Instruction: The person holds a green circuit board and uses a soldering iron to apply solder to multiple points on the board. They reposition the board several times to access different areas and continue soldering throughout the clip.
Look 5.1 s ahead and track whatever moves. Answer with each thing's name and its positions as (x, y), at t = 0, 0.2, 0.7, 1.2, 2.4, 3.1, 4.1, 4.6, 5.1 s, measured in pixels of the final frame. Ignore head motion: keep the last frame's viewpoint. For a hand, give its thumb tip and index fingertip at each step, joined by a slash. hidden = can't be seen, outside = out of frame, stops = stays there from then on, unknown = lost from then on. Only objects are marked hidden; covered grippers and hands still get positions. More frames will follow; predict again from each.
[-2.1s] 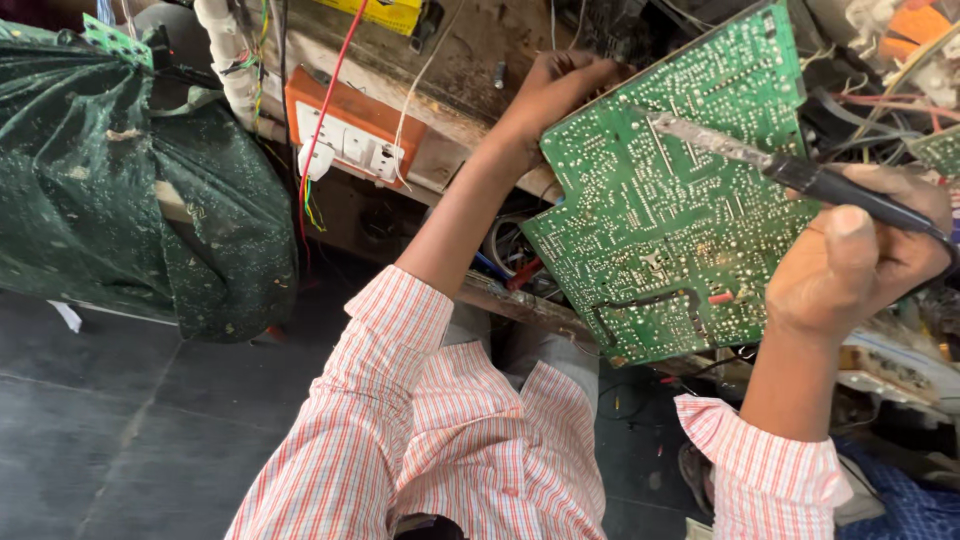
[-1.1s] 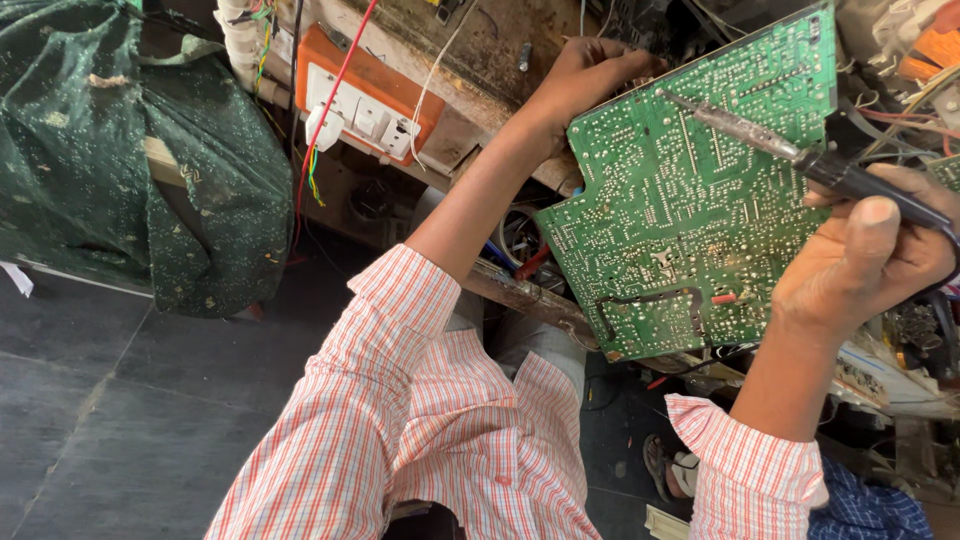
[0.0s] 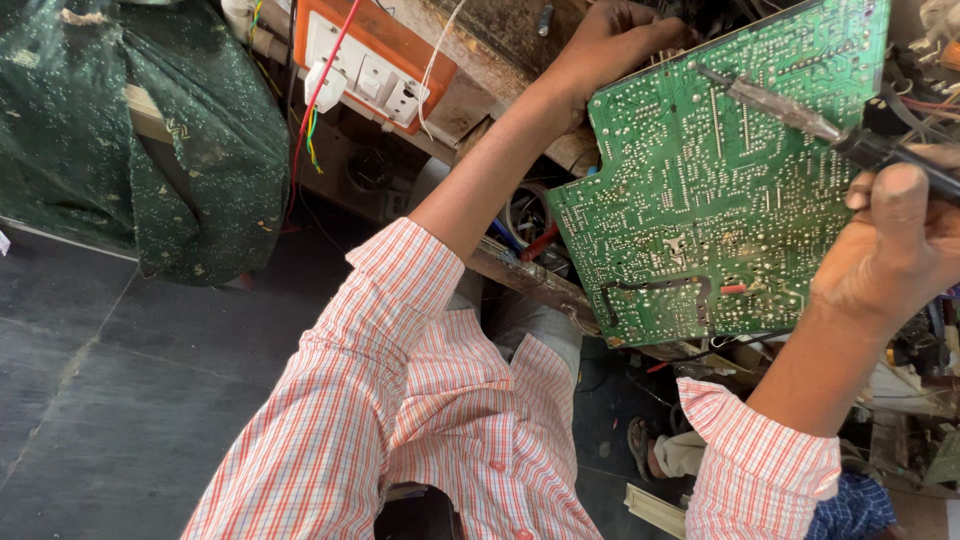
black-handled soldering iron: (852, 143) (853, 139) (854, 145) (854, 148) (851, 148) (850, 147) (834, 152) (831, 162) (758, 215)
left hand: (675, 27)/(682, 42) (683, 20)/(675, 42) (676, 25)/(683, 22) (681, 27)/(688, 20) (682, 26)/(679, 29) (677, 20)/(684, 33) (676, 17)/(681, 21) (675, 18)/(676, 23) (658, 17)/(655, 20)
right hand: (885, 190)/(903, 184) (898, 186)/(903, 180) (909, 185)/(899, 192) (901, 183)/(897, 196) (887, 185)/(903, 158) (895, 178)/(908, 144) (859, 192)/(884, 154) (853, 202)/(883, 163) (746, 240)/(790, 227)

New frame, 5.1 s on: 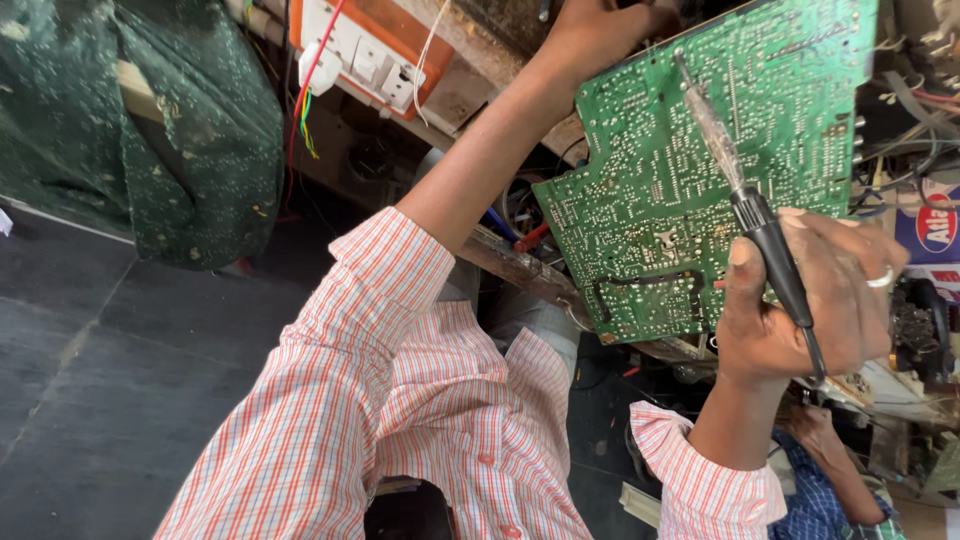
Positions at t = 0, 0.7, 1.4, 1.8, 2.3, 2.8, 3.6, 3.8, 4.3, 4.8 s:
green circuit board: (710, 172) (692, 180) (692, 182) (693, 183) (700, 181) hidden hidden hidden hidden (698, 178)
black-handled soldering iron: (751, 210) (774, 205) (784, 219) (805, 200) (853, 145) (855, 146) (843, 156) (840, 157) (847, 149) (832, 138)
right hand: (739, 235)/(784, 223) (774, 244)/(810, 220) (780, 247)/(821, 230) (817, 244)/(859, 224) (890, 198)/(903, 176) (882, 203)/(900, 171) (875, 210)/(898, 185) (869, 216)/(891, 187) (861, 213)/(888, 184) (854, 198)/(881, 165)

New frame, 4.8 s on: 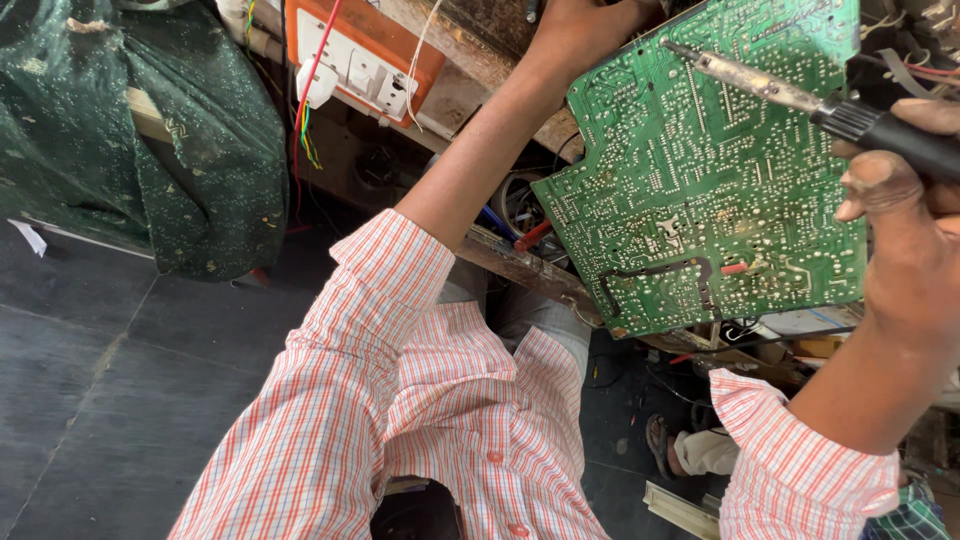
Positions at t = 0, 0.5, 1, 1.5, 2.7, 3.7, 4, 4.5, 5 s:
green circuit board: (705, 166) (700, 169) (692, 168) (680, 171) (663, 176) stops
black-handled soldering iron: (840, 117) (765, 173) (706, 204) (690, 201) (731, 209) (723, 214) (729, 210) (721, 212) (719, 213)
left hand: (647, 3)/(649, 13) (645, 6)/(649, 12) (651, 8)/(622, 27) (618, 13)/(615, 11) (605, 18)/(586, 6) (598, 16)/(594, 5) (595, 15)/(591, 5) (596, 13)/(605, 16) (600, 11)/(611, 20)
right hand: (866, 177)/(894, 142) (763, 216)/(815, 184) (679, 230)/(741, 212) (664, 225)/(719, 214) (713, 237)/(756, 219) (705, 242)/(750, 227) (719, 243)/(761, 225) (709, 247)/(752, 227) (705, 246)/(750, 228)

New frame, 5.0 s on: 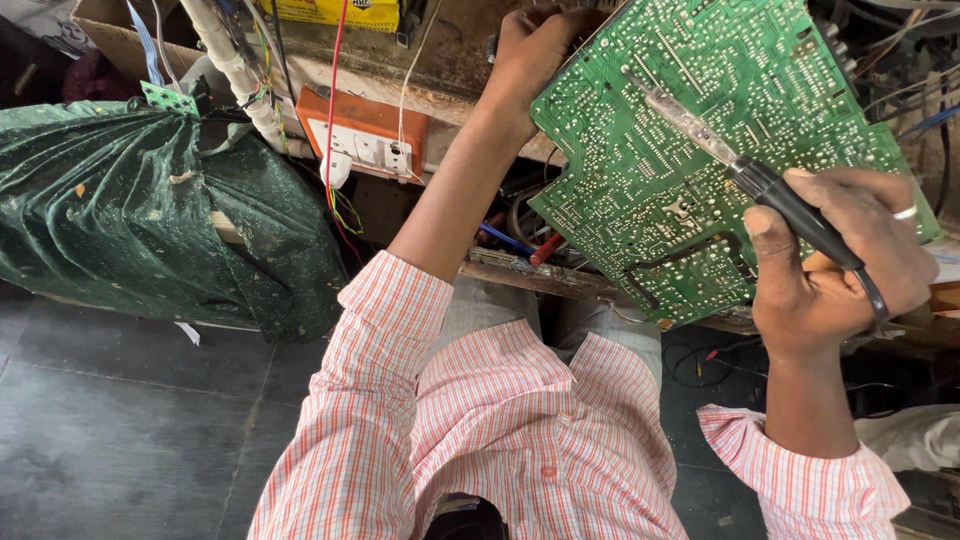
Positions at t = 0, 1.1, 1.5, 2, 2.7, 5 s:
green circuit board: (702, 150) (707, 147) (706, 147) (706, 147) (706, 146) (655, 177)
black-handled soldering iron: (753, 177) (739, 149) (737, 152) (743, 145) (764, 132) outside
left hand: (586, 13)/(601, 16) (585, 17)/(602, 15) (579, 14)/(598, 9) (580, 15)/(592, 8) (596, 14)/(591, 14) (512, 9)/(534, 28)
right hand: (746, 216)/(795, 185) (723, 194)/(777, 158) (734, 194)/(774, 167) (736, 186)/(780, 154) (769, 172)/(806, 137) (888, 320)/(909, 301)

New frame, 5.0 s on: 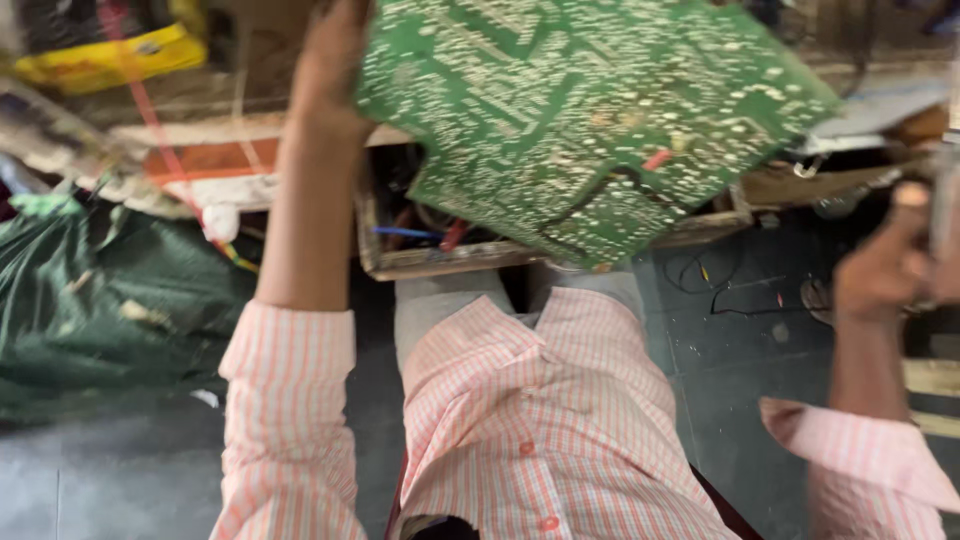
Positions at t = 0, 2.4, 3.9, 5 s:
green circuit board: (578, 108) (611, 67) (612, 57) (616, 56)
black-handled soldering iron: (946, 202) (813, 46) (656, 75) (654, 77)
right hand: (855, 185)/(873, 158) (783, 170)/(814, 119) (682, 106)/(699, 61) (679, 111)/(696, 63)

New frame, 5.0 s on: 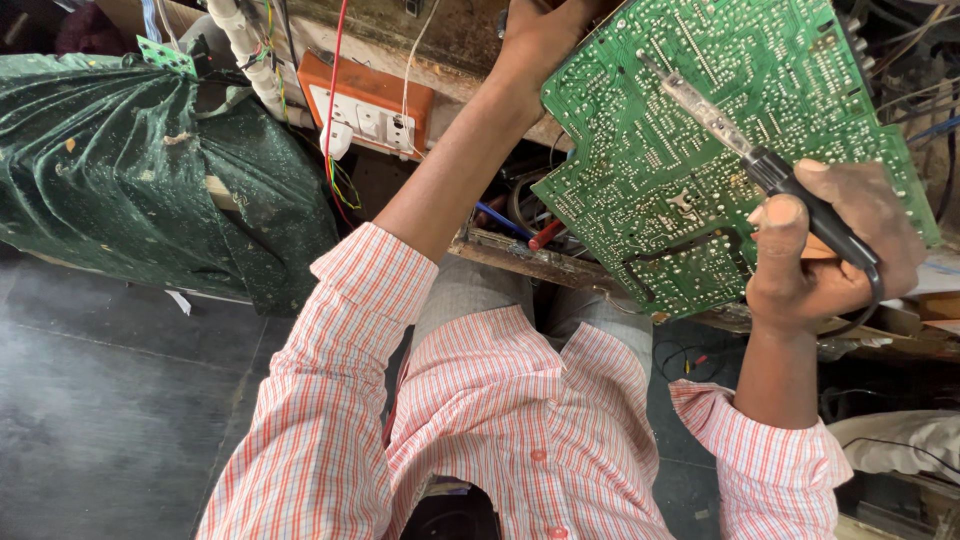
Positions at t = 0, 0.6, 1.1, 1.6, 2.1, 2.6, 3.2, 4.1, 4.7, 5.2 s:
black-handled soldering iron: (768, 170) (775, 161) (803, 106) (788, 102) (760, 125) (750, 134) (750, 131) (788, 133) (779, 139) (772, 146)
left hand: outside outside outside outside outside outside outside outside/(604, 15) outside/(594, 20) outside/(592, 18)
right hand: (781, 206)/(808, 173) (795, 191)/(817, 165) (838, 144)/(852, 114) (816, 136)/(835, 105) (786, 155)/(802, 125) (759, 169)/(790, 135) (761, 163)/(791, 130) (820, 164)/(835, 134) (807, 169)/(829, 137) (787, 172)/(806, 146)

